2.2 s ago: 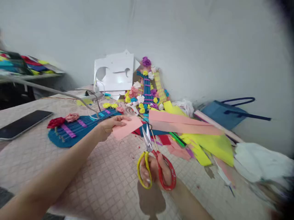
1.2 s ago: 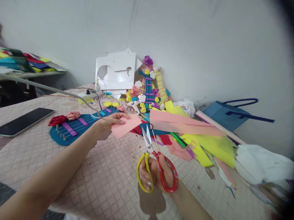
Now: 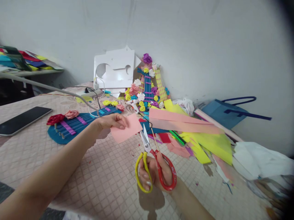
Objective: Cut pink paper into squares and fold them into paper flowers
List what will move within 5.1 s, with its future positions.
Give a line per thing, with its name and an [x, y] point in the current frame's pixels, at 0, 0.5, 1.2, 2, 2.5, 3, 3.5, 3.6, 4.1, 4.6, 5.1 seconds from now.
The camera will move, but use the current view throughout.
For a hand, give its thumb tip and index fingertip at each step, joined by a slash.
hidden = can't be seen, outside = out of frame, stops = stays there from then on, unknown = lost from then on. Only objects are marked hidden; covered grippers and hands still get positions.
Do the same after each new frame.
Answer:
small pink paper piece: [127, 128] [127, 129] [126, 128] [128, 129] [128, 129] [128, 131] [128, 131] [128, 131] [130, 133] stops
left hand: [124, 130]/[125, 127] [124, 131]/[126, 130] [124, 130]/[126, 129] [126, 132]/[128, 132] [126, 132]/[127, 131] [127, 134]/[130, 133] [127, 133]/[129, 133] [127, 134]/[130, 133] [129, 136]/[132, 136] stops

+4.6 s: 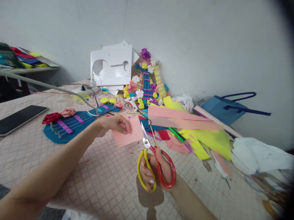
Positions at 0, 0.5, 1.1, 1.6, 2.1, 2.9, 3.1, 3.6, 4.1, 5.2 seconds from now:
red and yellow scissors: [152, 153] [152, 152] [153, 152] [152, 152] [152, 152] [167, 137] [168, 135] stops
small pink paper piece: [128, 131] [129, 133] [130, 136] [130, 136] [131, 138] [130, 125] [127, 125] [121, 124] [121, 123] [122, 120]
left hand: [127, 135]/[130, 134] [128, 136]/[130, 136] [129, 139]/[132, 138] [129, 138]/[132, 138] [130, 141]/[133, 141] [131, 125]/[134, 123] [131, 122]/[134, 116] [121, 122]/[123, 112] [120, 121]/[121, 110] [120, 114]/[122, 112]
right hand: [160, 146]/[143, 163] [160, 146]/[144, 162] [159, 145]/[144, 162] [157, 147]/[145, 162] [158, 145]/[145, 161] [167, 139]/[171, 136] [168, 138]/[174, 135] stops

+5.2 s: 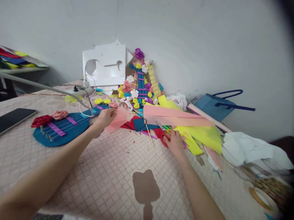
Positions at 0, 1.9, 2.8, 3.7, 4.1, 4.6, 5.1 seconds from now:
red and yellow scissors: [164, 133] [172, 130] [178, 129] [171, 132] [170, 133] [169, 132] [173, 133]
large pink paper sheet: [176, 117] [177, 117] hidden [123, 145] stops
left hand: [115, 114]/[117, 113] [153, 105]/[151, 104] unknown
right hand: [165, 136]/[169, 133] [172, 133]/[178, 129] [177, 132]/[184, 129] [170, 135]/[177, 133] [169, 136]/[176, 133] [169, 136]/[176, 133] [173, 136]/[180, 133]

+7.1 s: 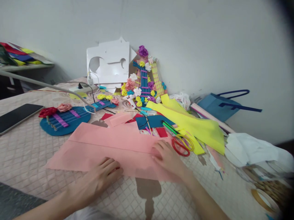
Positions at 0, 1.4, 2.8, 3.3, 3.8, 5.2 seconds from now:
red and yellow scissors: [181, 142] [181, 142] [187, 138] [195, 139] [193, 140] [191, 139]
large pink paper sheet: [117, 152] [114, 154] [128, 146] [119, 147] [118, 147] [118, 144]
left hand: [115, 176]/[125, 177] [121, 156]/[128, 147] [132, 118]/[135, 117] [129, 185]/[133, 179] [121, 176]/[130, 174] [120, 164]/[119, 169]
right hand: [156, 155]/[152, 150] [152, 143]/[150, 145] [186, 140]/[195, 140] [189, 138]/[197, 139] [187, 139]/[195, 139] [186, 139]/[194, 139]

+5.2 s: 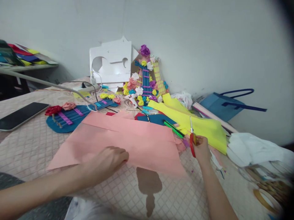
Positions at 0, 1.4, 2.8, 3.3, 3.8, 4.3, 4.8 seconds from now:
red and yellow scissors: [192, 138] [192, 138] [192, 147] [200, 166] [209, 174] [204, 172] [202, 173]
large pink paper sheet: [120, 142] [124, 135] stops
left hand: [122, 160]/[122, 166] [132, 173]/[142, 152] [157, 146]/[161, 137] [161, 145]/[161, 144] [162, 144]/[161, 142] [162, 141]/[160, 141] [160, 140]/[160, 139]
right hand: [187, 138]/[196, 138] [187, 138]/[195, 137] [190, 151]/[195, 146] [199, 170]/[201, 161] [208, 178]/[205, 167] [202, 177]/[198, 167] [202, 177]/[197, 167]

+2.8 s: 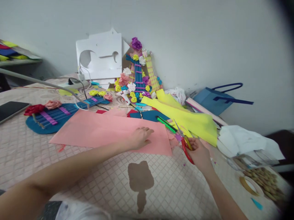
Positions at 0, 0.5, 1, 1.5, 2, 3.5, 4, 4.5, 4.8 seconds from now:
red and yellow scissors: [184, 142] [191, 160] [199, 167] [194, 166] stops
left hand: [149, 142]/[153, 134] [154, 142]/[153, 140] [155, 140]/[153, 139] [154, 137]/[153, 137] [153, 136]/[153, 135] [163, 161]/[176, 157] [161, 157]/[174, 151] stops
right hand: [182, 145]/[187, 141] [190, 163]/[193, 155] [199, 171]/[196, 160] [194, 170]/[190, 160] [194, 170]/[189, 160] [195, 170]/[190, 160] [195, 170]/[191, 162] [196, 169]/[195, 164] [196, 169]/[192, 162]

